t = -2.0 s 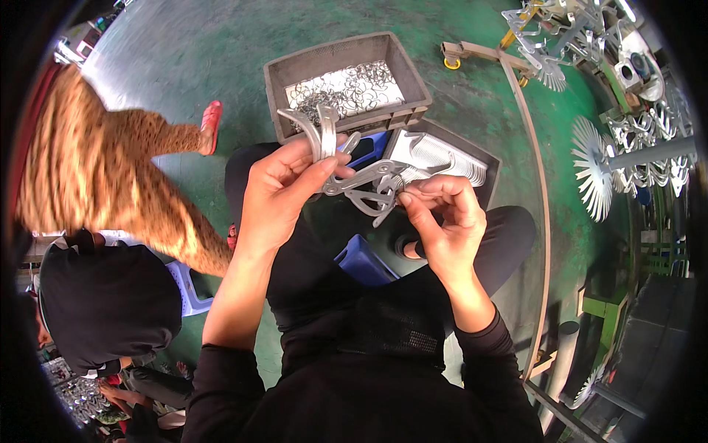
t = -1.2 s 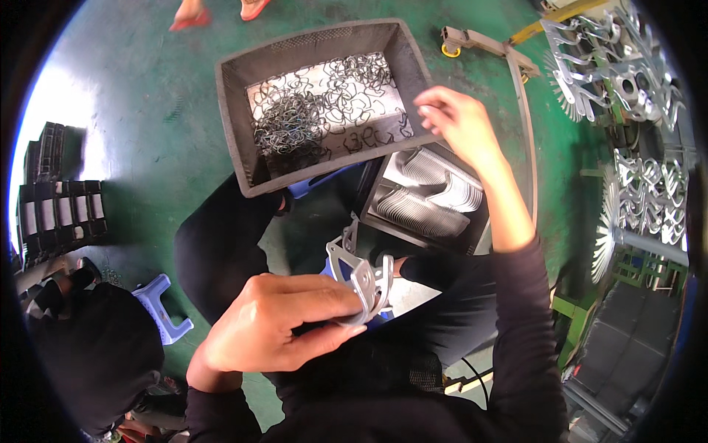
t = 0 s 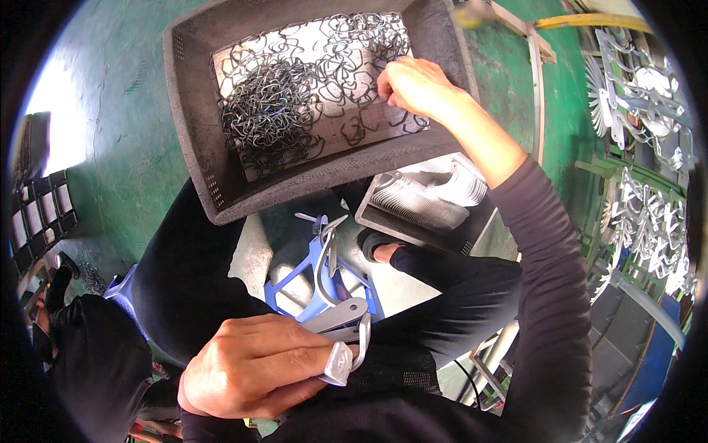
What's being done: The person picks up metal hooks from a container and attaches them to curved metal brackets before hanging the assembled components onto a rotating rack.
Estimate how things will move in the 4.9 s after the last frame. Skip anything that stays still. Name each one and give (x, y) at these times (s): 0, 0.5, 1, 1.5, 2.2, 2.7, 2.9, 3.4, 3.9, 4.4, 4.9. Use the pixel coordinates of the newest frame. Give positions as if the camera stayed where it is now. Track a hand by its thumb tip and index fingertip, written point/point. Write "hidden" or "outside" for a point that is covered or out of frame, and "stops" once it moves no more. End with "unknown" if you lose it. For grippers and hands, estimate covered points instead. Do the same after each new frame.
left hand: (317, 380)/(336, 352) (315, 383)/(333, 360) (315, 386)/(332, 358) (325, 387)/(327, 359) (315, 382)/(333, 359) (318, 386)/(339, 361) (321, 389)/(333, 367) (319, 387)/(330, 365) (323, 380)/(328, 361) (326, 381)/(330, 359) (329, 370)/(346, 343)
right hand: (395, 102)/(390, 95) (409, 92)/(394, 95) (431, 104)/(416, 115) (432, 87)/(419, 94) (385, 73)/(367, 69) (385, 73)/(373, 75) (365, 88)/(357, 88) (374, 70)/(350, 68) (379, 56)/(360, 54) (365, 70)/(363, 68) (366, 54)/(356, 56)

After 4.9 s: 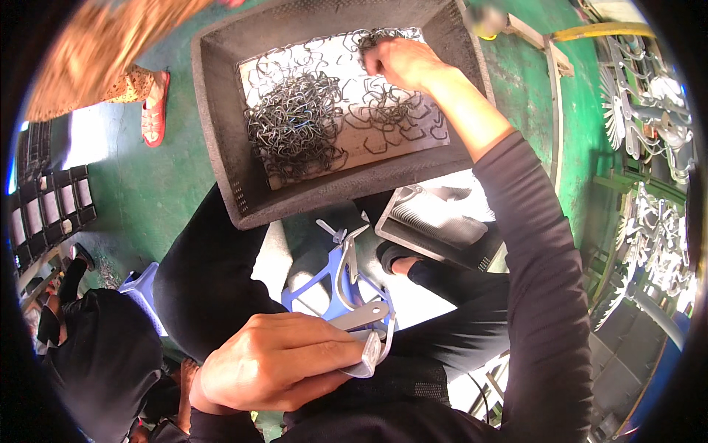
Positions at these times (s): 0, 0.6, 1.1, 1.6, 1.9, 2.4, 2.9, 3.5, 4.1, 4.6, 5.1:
right hand: (387, 69)/(378, 71) (395, 62)/(365, 56) (387, 72)/(367, 71) (409, 58)/(395, 52) (413, 62)/(396, 57) (400, 66)/(376, 56) (423, 70)/(407, 57) (421, 81)/(395, 65) (412, 65)/(401, 44) (412, 81)/(391, 57) (372, 42)/(385, 43)

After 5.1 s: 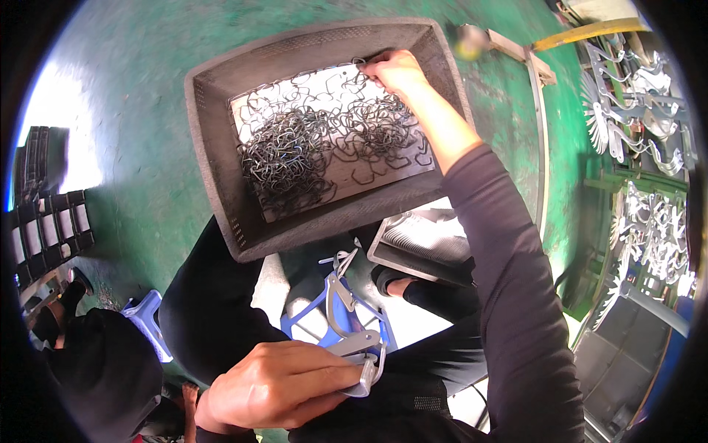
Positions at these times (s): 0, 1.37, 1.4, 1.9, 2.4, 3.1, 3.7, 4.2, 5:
bunch of linked curved silver brackets: (353, 338) (343, 435) (345, 435) outside outside (287, 418) (280, 406) (264, 396) (271, 389)
small wire hook: (361, 65) outside outside outside outside outside outside (305, 441) (307, 436)
left hand: (342, 393)/(355, 372) outside/(316, 425) outside/(304, 424) outside outside outside outside outside outside
right hand: (358, 71)/(371, 71) outside outside (392, 442)/(397, 441) (404, 378)/(412, 365) (368, 91)/(363, 82) (389, 105)/(375, 102) (403, 107)/(390, 114) (389, 93)/(380, 93)

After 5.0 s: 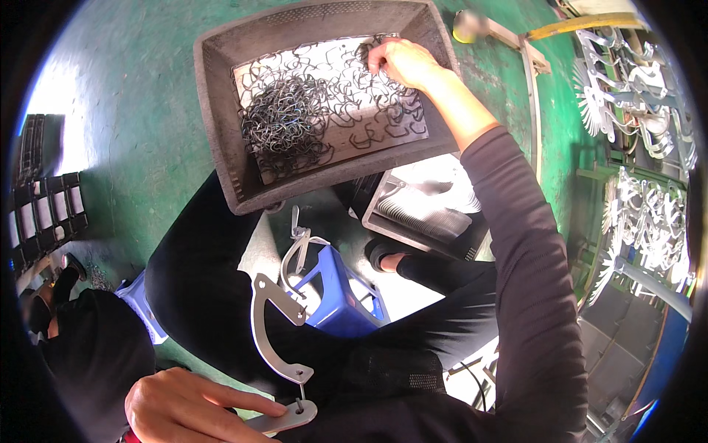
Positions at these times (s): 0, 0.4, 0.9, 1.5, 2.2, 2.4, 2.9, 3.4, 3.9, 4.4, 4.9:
small wire hook: (302, 393) (302, 393) (299, 392) (299, 383) (305, 379) (305, 380) (307, 381) (303, 380) (302, 381) (303, 386) (295, 380)
left hand: outside outside outside outside outside outside outside outside outside outside/(253, 442) outside
right hand: (384, 68)/(376, 67) (374, 73)/(367, 68) (373, 53)/(371, 52) (403, 93)/(396, 102) (411, 96)/(409, 95) (412, 101)/(412, 99) (409, 105)/(411, 103) (411, 106)/(414, 107) (398, 107)/(398, 104) (404, 92)/(399, 82) (400, 97)/(391, 90)

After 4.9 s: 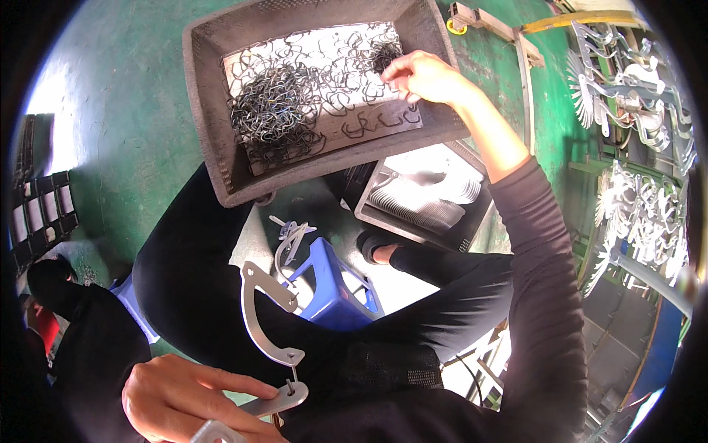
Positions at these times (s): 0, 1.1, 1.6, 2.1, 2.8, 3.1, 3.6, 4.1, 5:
bunch of linked curved silver brackets: (252, 327) (268, 296) (264, 292) (277, 312) outside outside hidden hidden hidden
small wire hook: (293, 377) (309, 344) (305, 344) (309, 337) hidden hidden hidden hidden hidden
small wire hook: hidden hidden hidden (384, 59) outside hidden hidden hidden hidden
left hand: outside outside/(268, 433) (244, 442)/(268, 428) (258, 434)/(278, 416) outside outside unknown
right hand: (396, 86)/(385, 80) (400, 92)/(386, 63) (393, 71)/(390, 64) (386, 73)/(391, 68) outside unknown

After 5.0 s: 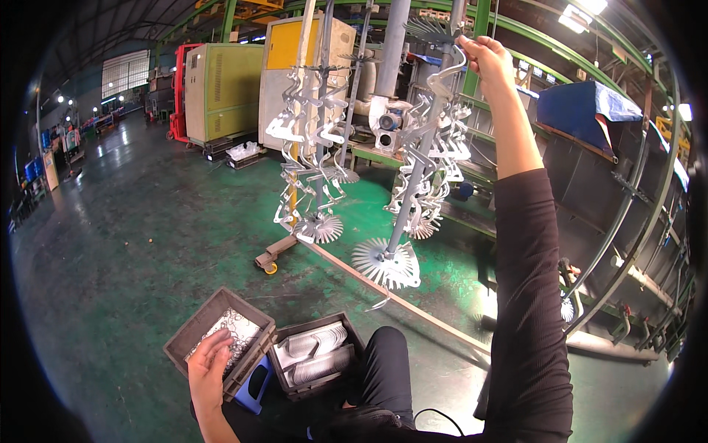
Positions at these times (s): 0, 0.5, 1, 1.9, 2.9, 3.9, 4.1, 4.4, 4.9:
bunch of linked curved silver brackets: (418, 166) (432, 165) (445, 145) (436, 153) (432, 165) (409, 163) (404, 161) (390, 151) (409, 147)
small wire hook: (457, 39) (464, 40) (470, 34) (471, 37) (467, 45) (441, 44) (436, 39) stops
grey pole rack with spoked discs: (421, 155) (421, 155) (421, 155) (421, 155) (421, 155) (424, 141) (428, 136) (425, 137) (422, 141)
left hand: (224, 349)/(223, 331) (235, 349)/(234, 331) (233, 351)/(231, 334) (234, 350)/(233, 334) (364, 128)/(364, 121) (443, 44)/(433, 37) (434, 38)/(428, 33) (433, 31)/(428, 27) (439, 29)/(433, 26)
right hand: (461, 37)/(470, 37) (467, 36)/(478, 42) (477, 34)/(485, 43) (475, 35)/(489, 40) (476, 42)/(479, 45) (473, 53)/(470, 54) (480, 49)/(478, 50) (477, 48)/(475, 49) (474, 53)/(472, 54)

